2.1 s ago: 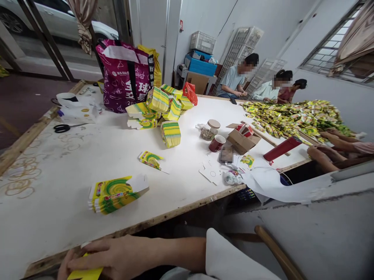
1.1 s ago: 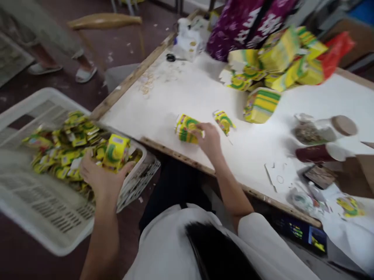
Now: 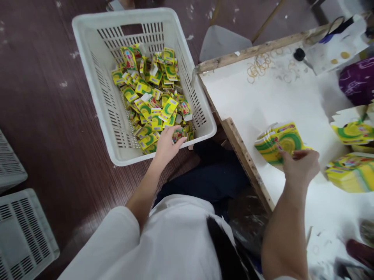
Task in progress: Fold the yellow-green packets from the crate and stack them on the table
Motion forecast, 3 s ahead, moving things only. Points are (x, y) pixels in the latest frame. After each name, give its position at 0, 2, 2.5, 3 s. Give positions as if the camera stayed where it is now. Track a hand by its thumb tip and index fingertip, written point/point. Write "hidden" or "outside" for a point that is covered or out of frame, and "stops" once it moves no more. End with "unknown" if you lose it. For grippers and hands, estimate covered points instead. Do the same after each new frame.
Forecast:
yellow-green paper packet: (288, 142) (293, 142) (301, 153) (245, 151)
left hand: (185, 137)/(182, 128) (212, 147)/(210, 145) (215, 158)/(211, 154) (244, 139)/(253, 141)
right hand: (279, 153)/(298, 154) (288, 159)/(298, 157) (287, 169)/(296, 173) (242, 168)/(249, 166)

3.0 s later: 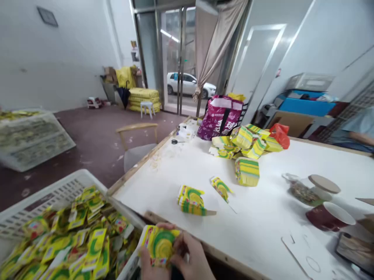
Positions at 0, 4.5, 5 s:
right hand: (171, 263)/(177, 252) (193, 209)/(186, 203) (196, 205)/(197, 199)

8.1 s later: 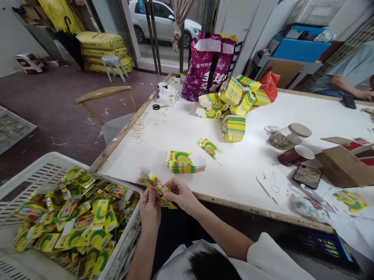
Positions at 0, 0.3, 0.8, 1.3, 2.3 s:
yellow-green paper packet: (155, 185) (157, 190) (167, 198) stops
left hand: (154, 189)/(155, 185) (149, 189)/(149, 187) (167, 209)/(159, 182) (178, 204)/(164, 183) (173, 204)/(168, 189)
right hand: (162, 197)/(165, 191) (161, 196)/(167, 195) (176, 195)/(170, 200) (169, 187)/(164, 177) (173, 198)/(168, 200)

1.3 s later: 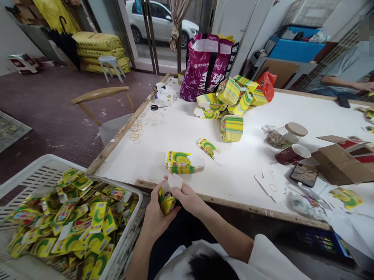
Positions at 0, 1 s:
left hand: (177, 204)/(163, 184) (172, 205)/(167, 190)
right hand: (168, 187)/(163, 178) (172, 199)/(167, 200)

